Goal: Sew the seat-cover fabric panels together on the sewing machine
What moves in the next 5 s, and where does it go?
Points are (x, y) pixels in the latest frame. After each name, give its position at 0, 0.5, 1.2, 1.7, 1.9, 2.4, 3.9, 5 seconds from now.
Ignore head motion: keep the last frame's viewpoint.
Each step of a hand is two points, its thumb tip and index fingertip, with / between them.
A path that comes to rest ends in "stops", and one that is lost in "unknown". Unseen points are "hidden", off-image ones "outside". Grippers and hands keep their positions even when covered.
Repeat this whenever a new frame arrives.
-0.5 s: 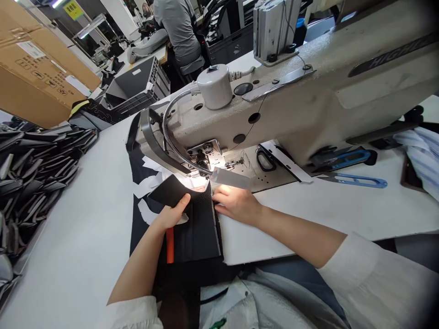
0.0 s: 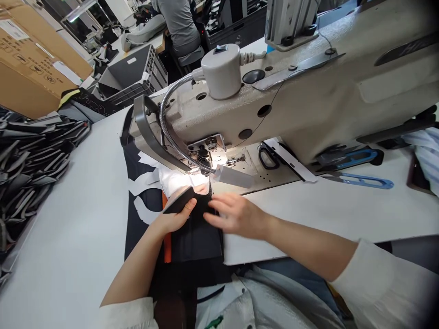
black seat cover with orange stripe and white lining: (170, 210) (166, 202) (166, 201) (167, 201) (166, 202) (165, 189) (161, 181) (159, 174)
right hand: (216, 214)/(206, 211) (211, 216)/(205, 214) (200, 241)/(192, 239) (203, 225)/(197, 220) (203, 227)/(196, 221) (202, 216)/(194, 212) (204, 216)/(197, 206) (195, 222)/(191, 213)

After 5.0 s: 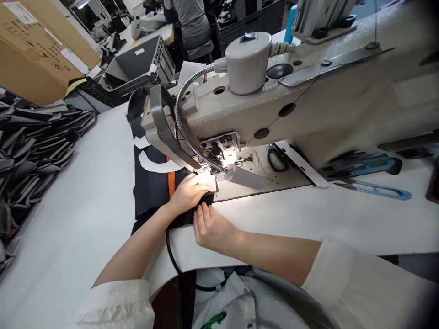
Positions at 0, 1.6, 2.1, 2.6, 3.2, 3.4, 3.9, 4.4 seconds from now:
black seat cover with orange stripe and white lining: (166, 170) (156, 147) (144, 149) (131, 177) (106, 234) (111, 227) (125, 234) (129, 233)
left hand: (207, 190)/(214, 190) (186, 161)/(189, 163) (166, 163)/(166, 165) unknown
right hand: (200, 221)/(196, 212) (196, 233)/(192, 238) (222, 207)/(208, 211) (208, 212)/(201, 213) (196, 218)/(178, 198) (199, 224)/(184, 204) (216, 219)/(203, 214) (219, 212)/(203, 206)

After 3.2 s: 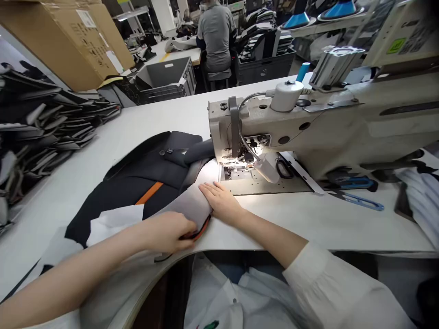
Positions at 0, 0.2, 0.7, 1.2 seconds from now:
black seat cover with orange stripe and white lining: (141, 203) (144, 198) (152, 208) (155, 208)
left hand: (191, 235)/(184, 238) (211, 187)/(211, 190) (217, 182)/(223, 171) (218, 176)/(222, 172)
right hand: (211, 207)/(199, 187) (213, 212)/(203, 193) (231, 207)/(219, 203) (235, 202)/(221, 196)

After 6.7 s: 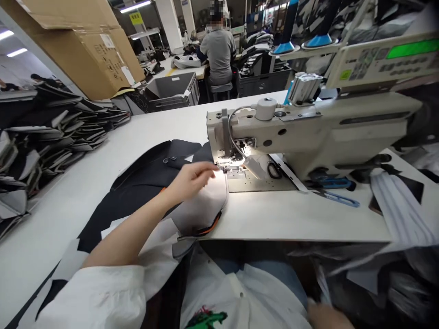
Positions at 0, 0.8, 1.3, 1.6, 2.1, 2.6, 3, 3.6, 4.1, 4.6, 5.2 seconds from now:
black seat cover with orange stripe and white lining: (147, 203) (165, 204) (164, 204) (164, 204) (163, 202) (163, 195) stops
white fabric strip with blue stripes: (325, 291) (334, 255) (267, 243) (282, 238) (247, 230) (245, 221) (240, 218) (235, 217) stops
left hand: (211, 174)/(220, 174) (240, 199)/(232, 211) (242, 244)/(245, 238) (223, 194)/(229, 197) (226, 205)/(234, 197) (228, 205)/(227, 190) (213, 194)/(219, 184) (223, 198)/(226, 188) (222, 198)/(226, 188) (224, 196)/(225, 183) (203, 235)/(216, 208)
right hand: (277, 281)/(275, 270) (329, 261)/(315, 244) (298, 250)/(283, 228) (312, 263)/(295, 258) (245, 225)/(238, 218) (235, 186)/(230, 183) (230, 194)/(229, 177) (237, 183)/(232, 182) (233, 183)/(226, 176) (228, 181)/(224, 177) (232, 188)/(222, 181)

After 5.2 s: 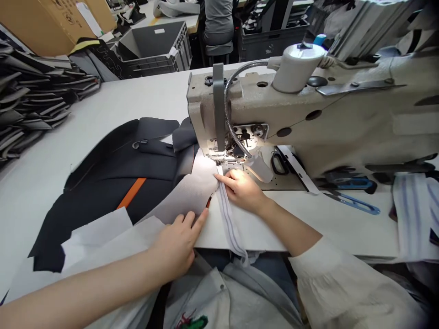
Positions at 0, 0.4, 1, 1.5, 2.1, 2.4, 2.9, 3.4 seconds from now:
black seat cover with orange stripe and white lining: (130, 203) (140, 212) (136, 208) (141, 199) (140, 201) (140, 201) (140, 201) (140, 197)
white fabric strip with blue stripes: (229, 224) (232, 229) (223, 231) (235, 227) (236, 230) (236, 229) (241, 229) (241, 226)
left hand: (187, 245)/(206, 211) (200, 234)/(217, 203) (208, 209)/(215, 190) (213, 193)/(221, 176) (215, 194)/(222, 192) (211, 194)/(221, 180) (211, 192)/(222, 190) (214, 185)/(214, 177)
right hand: (227, 185)/(215, 176) (227, 187)/(215, 178) (222, 187)/(216, 179) (222, 185)/(227, 184) (224, 184)/(227, 182) (226, 181)/(227, 181) (223, 180)/(225, 181) (223, 176)/(224, 176)

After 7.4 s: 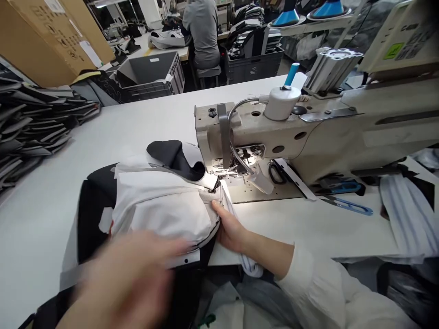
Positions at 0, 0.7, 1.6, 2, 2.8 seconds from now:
black seat cover with orange stripe and white lining: (151, 215) (142, 230) (140, 223) (140, 221) (146, 216)
white fabric strip with blue stripes: (241, 249) (250, 236) (242, 236) (242, 238) (234, 234)
right hand: (210, 201)/(198, 208) (226, 199)/(229, 191) (231, 187)/(227, 186) (225, 191)/(218, 186) (226, 192)/(228, 192)

